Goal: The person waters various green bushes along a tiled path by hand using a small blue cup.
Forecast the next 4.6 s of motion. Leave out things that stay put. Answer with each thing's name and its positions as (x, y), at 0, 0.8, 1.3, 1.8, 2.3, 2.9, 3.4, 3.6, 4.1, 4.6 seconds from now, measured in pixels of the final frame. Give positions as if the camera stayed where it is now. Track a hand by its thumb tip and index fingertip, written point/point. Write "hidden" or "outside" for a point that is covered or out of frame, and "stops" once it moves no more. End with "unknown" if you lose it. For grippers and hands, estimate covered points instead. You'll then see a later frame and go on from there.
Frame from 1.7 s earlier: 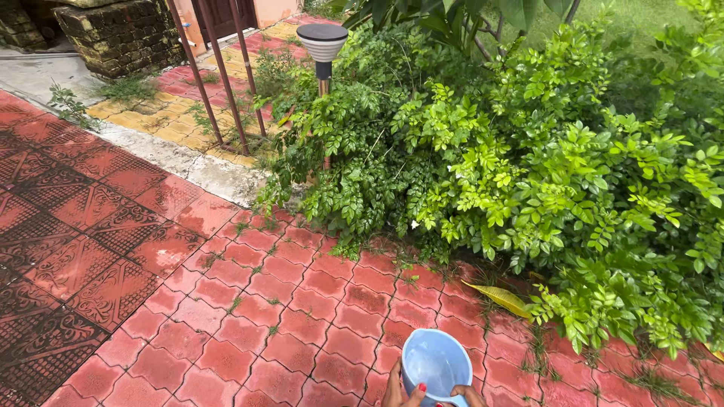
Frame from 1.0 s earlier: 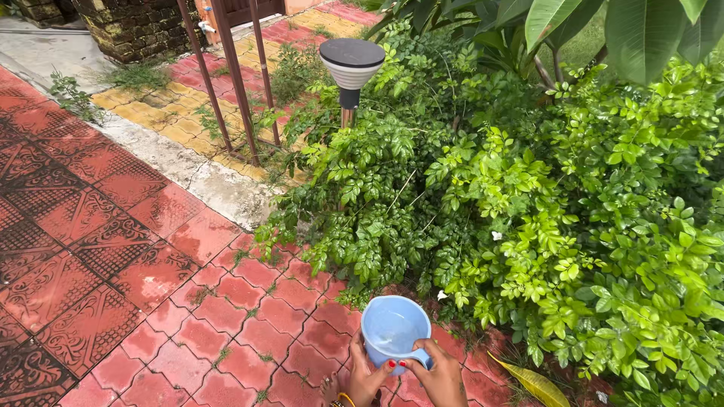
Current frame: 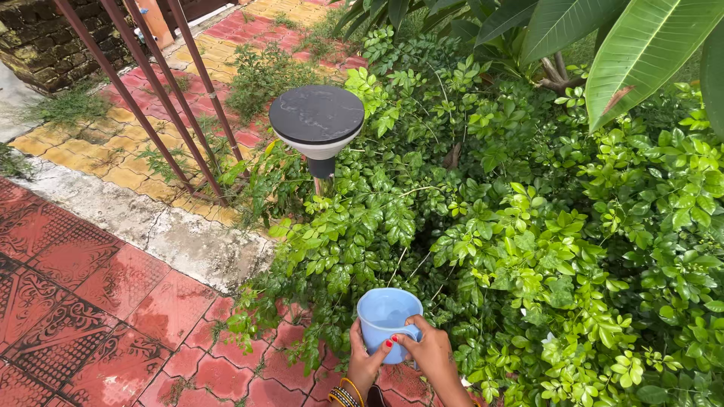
small light blue plastic cup: (389, 323) (428, 335) (477, 362) (494, 365) (493, 364) (496, 362) (499, 363) (489, 354) (471, 338) (491, 328)
left hand: (388, 342)/(362, 317) (423, 346)/(406, 319) (471, 371)/(461, 339) (484, 370)/(474, 342) (484, 372)/(472, 344) (492, 368)/(473, 340) (494, 370)/(474, 345) (483, 362)/(465, 340) (465, 345)/(449, 328) (485, 334)/(468, 316)
right hand: (397, 338)/(405, 325) (433, 343)/(446, 337) (479, 369)/(496, 372) (496, 372)/(514, 374) (498, 374)/(515, 372) (504, 369)/(520, 366) (509, 371)/(525, 364) (498, 362)/(514, 356) (478, 341)/(490, 335) (501, 330)/(513, 323)

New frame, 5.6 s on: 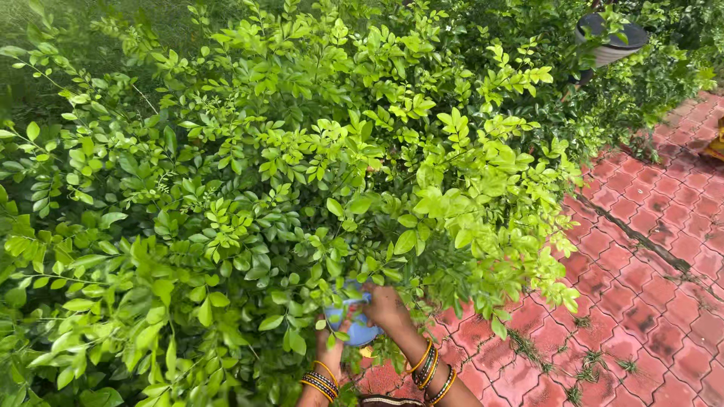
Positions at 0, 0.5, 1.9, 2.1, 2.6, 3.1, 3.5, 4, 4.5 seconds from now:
small light blue plastic cup: (351, 313) (345, 307) (408, 302) (411, 298) (412, 289) (416, 282) (428, 275) (431, 270) (420, 263)
left hand: (351, 319)/(339, 304) (346, 308)/(325, 299) (409, 306)/(384, 300) (411, 303)/(385, 299) (410, 295)/(385, 292) (415, 283)/(391, 281) (430, 279)/(405, 278) (433, 274)/(412, 269) (421, 263)/(397, 261)
right hand: (361, 308)/(360, 290) (349, 301)/(354, 292) (418, 298)/(422, 287) (422, 294)/(426, 284) (420, 285)/(423, 275) (424, 275)/(427, 265) (438, 273)/(442, 263) (442, 267)/(444, 259) (427, 255)/(428, 246)

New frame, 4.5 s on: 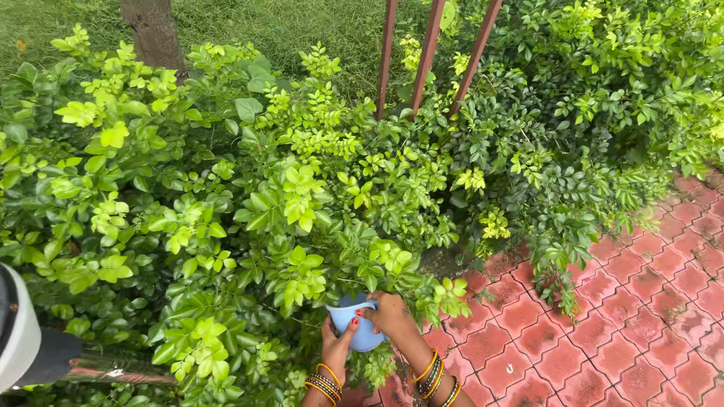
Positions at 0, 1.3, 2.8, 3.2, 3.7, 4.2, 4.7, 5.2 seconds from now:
small light blue plastic cup: (355, 321) (401, 310) (338, 382) (286, 406) (250, 404) outside (296, 384) (297, 393)
left hand: (354, 322)/(337, 311) (397, 319)/(380, 304) (338, 385)/(328, 357) (289, 403)/(281, 375) (253, 398)/(248, 373) (261, 398)/(249, 370) (295, 388)/(287, 363) (297, 389)/(292, 365)
right hand: (361, 314)/(368, 300) (408, 311)/(415, 302) (338, 384)/(351, 369) outside/(300, 392) (246, 404)/(265, 390) (272, 393)/(275, 364) (292, 391)/(309, 375) (296, 389)/(310, 372)

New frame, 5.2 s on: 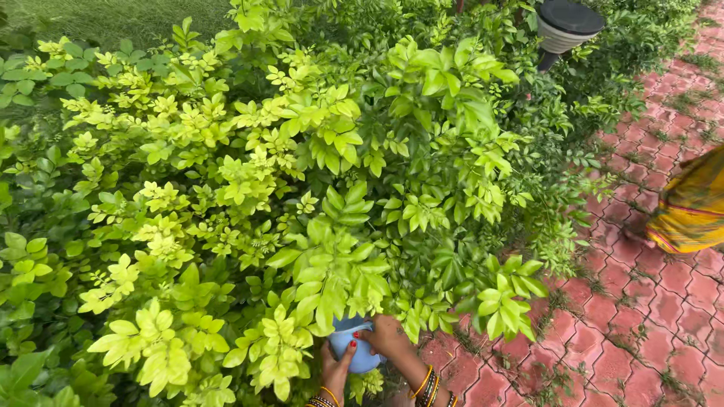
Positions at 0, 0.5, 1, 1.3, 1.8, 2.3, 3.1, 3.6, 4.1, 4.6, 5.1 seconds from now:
small light blue plastic cup: (354, 343) (357, 337) (360, 335) (368, 339) (356, 336) (350, 330) (345, 336) (340, 327) (339, 329) (344, 326) (356, 319)
left hand: (353, 340)/(337, 329) (355, 340)/(337, 330) (360, 333)/(344, 324) (367, 332)/(344, 325) (358, 340)/(343, 323) (349, 334)/(331, 331) (344, 335)/(322, 334) (340, 329)/(319, 325) (337, 331)/(317, 326) (344, 321)/(329, 315) (351, 309)/(333, 302)
right hand: (357, 333)/(362, 321) (360, 335)/(367, 321) (362, 332)/(369, 320) (367, 330)/(373, 319) (361, 333)/(368, 325) (354, 325)/(359, 314) (348, 329)/(352, 316) (347, 323)/(349, 312) (344, 326)/(347, 316) (348, 320)/(351, 311) (362, 319)/(359, 309)

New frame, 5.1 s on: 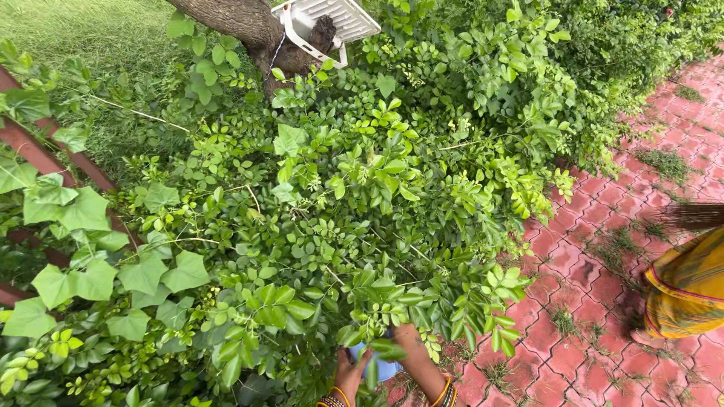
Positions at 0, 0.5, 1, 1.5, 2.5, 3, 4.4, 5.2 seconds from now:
small light blue plastic cup: (377, 354) (387, 311) (387, 262) (362, 245) (373, 228) (369, 229) (338, 252) (326, 270)
left hand: (372, 344)/(355, 330) (381, 312)/(366, 304) (384, 265)/(364, 263) (361, 246)/(339, 248) (371, 227)/(350, 229) (370, 231)/(347, 239) (337, 253)/(322, 252) (326, 270)/(311, 270)
right hand: (385, 355)/(383, 343) (388, 302)/(391, 296) (391, 250)/(391, 243) (366, 235)/(367, 230) (374, 218)/(374, 214) (376, 218)/(373, 213) (341, 243)/(347, 238) (329, 260)/(336, 253)

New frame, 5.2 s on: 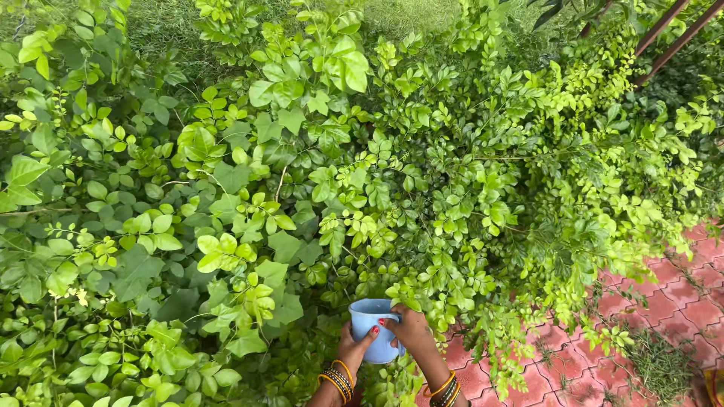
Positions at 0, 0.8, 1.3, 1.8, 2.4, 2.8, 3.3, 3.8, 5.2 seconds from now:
small light blue plastic cup: (376, 329) (366, 339) (356, 348) (366, 360) (384, 363) (386, 366) (376, 366) (374, 362) (375, 352)
left hand: (375, 329)/(357, 319) (364, 336)/(348, 325) (356, 347)/(346, 333) (366, 358)/(360, 342) (382, 359)/(372, 345) (382, 362)/(377, 351) (369, 357)/(359, 336) (372, 354)/(363, 341) (372, 346)/(355, 330)
right hand: (383, 322)/(391, 314) (372, 331)/(377, 324) (364, 340)/(372, 329) (373, 350)/(382, 344) (390, 350)/(408, 342) (393, 357)/(400, 339) (384, 352)/(392, 338) (381, 352)/(397, 346) (382, 342)/(392, 328)

